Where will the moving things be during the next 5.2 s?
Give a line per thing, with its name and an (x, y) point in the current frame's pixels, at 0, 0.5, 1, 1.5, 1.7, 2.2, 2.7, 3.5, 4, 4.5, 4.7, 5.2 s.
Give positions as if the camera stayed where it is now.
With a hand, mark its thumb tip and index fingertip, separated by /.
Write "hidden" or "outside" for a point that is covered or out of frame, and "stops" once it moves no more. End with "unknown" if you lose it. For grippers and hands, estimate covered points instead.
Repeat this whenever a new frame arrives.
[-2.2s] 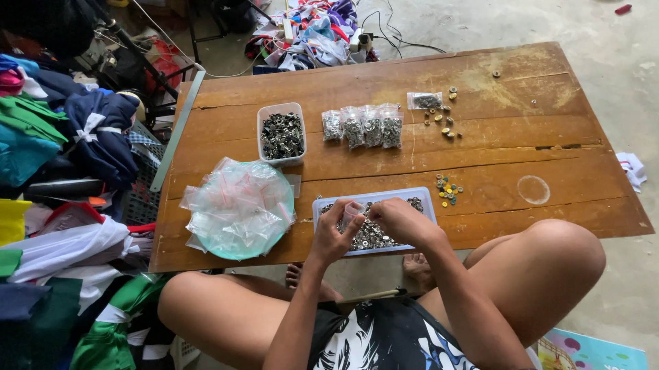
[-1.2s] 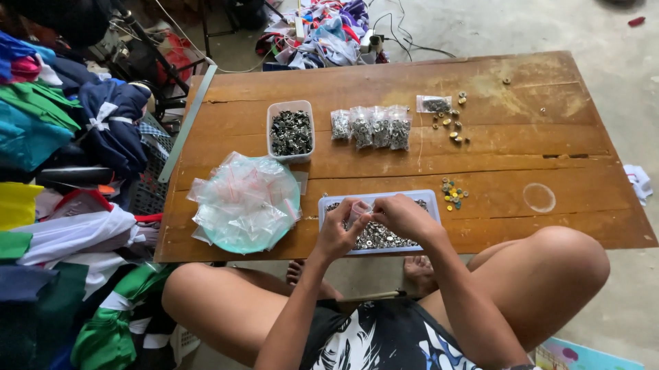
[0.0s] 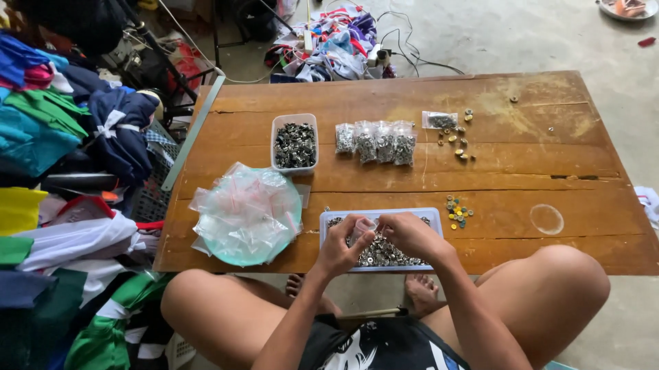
left hand: (376, 233)/(374, 225) (376, 232)/(374, 225) (382, 238)/(376, 228) (387, 242)/(377, 226) (388, 237)/(379, 224) (387, 235)/(378, 220) (389, 238)/(380, 224) (388, 234)/(376, 218) (378, 240)/(376, 213) (387, 240)/(381, 223) (390, 240)/(384, 226) (390, 234)/(379, 216)
right hand: (385, 235)/(383, 235) (386, 235)/(385, 232) (386, 216)/(379, 210) (380, 226)/(373, 222) (379, 223)/(373, 224) (380, 223)/(375, 225) (382, 227)/(376, 226) (378, 233)/(369, 217) (385, 222)/(379, 213) (386, 221)/(388, 216) (385, 222)/(387, 218) (381, 226)/(382, 218)

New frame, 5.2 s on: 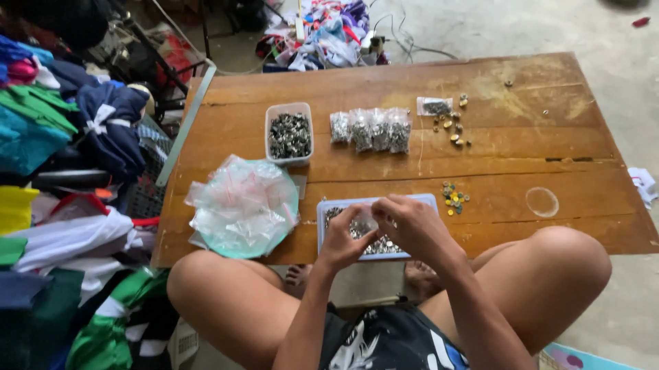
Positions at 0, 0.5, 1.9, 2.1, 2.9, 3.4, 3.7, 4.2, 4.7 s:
small clear zip bag: (362, 223) (362, 223) (354, 209) (353, 211) (355, 209) (366, 214) stops
left hand: (388, 232)/(376, 214) (385, 223)/(377, 207) (369, 211)/(361, 188) (367, 210)/(361, 189) (366, 210)/(359, 190) (384, 217)/(368, 198) (390, 221)/(377, 201) stops
right hand: (378, 224)/(379, 216) (372, 213)/(366, 209) (384, 214)/(379, 216) (385, 215)/(381, 214) (384, 205)/(380, 200) (376, 196)/(373, 197) (376, 201)/(375, 201) (376, 206)/(371, 204) (380, 209)/(373, 205)

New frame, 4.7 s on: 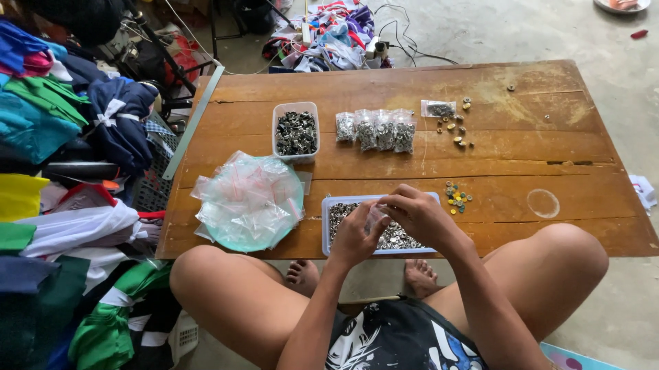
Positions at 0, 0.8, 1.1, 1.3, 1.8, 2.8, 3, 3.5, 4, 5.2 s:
small clear zip bag: (375, 217) (375, 217) (366, 216) (359, 214) (352, 212) (345, 215) stops
left hand: (392, 221)/(383, 203) (389, 220)/(382, 206) (383, 216)/(375, 205) (373, 212)/(367, 201) (364, 208)/(361, 199) (358, 214)/(352, 201) (357, 212)/(351, 200) (360, 213)/(354, 202) stops
right hand: (385, 209)/(378, 205) (395, 204)/(390, 201) (385, 223)/(388, 207) (369, 245)/(370, 221) (387, 227)/(374, 216) (352, 252)/(361, 219) (353, 246)/(363, 220) (375, 232)/(372, 223) (371, 227)/(371, 219) (375, 223)/(380, 222)

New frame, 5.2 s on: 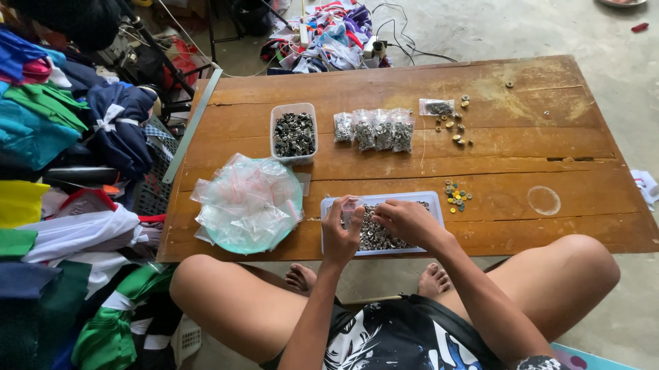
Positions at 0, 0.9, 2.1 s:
right hand: (376, 219)/(380, 217) (391, 219)/(388, 217) (389, 218)/(385, 215)

